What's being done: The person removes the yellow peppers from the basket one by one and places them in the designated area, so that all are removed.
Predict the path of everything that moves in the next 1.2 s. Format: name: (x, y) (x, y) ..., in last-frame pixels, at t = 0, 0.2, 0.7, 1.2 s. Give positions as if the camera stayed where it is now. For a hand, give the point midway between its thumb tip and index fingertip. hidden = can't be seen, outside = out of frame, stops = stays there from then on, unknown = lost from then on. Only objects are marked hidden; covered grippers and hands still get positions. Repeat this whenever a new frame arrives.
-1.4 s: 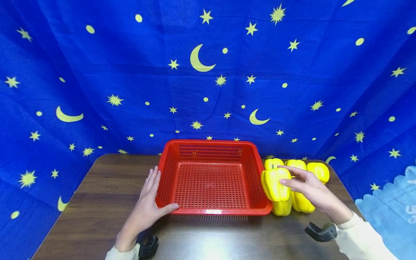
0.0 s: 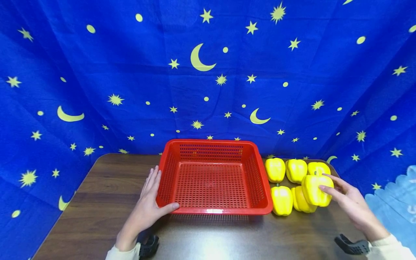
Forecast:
yellow bell pepper: (317, 190) (322, 191) (328, 191) (332, 192)
right hand: (322, 181) (328, 182) (335, 182) (340, 184)

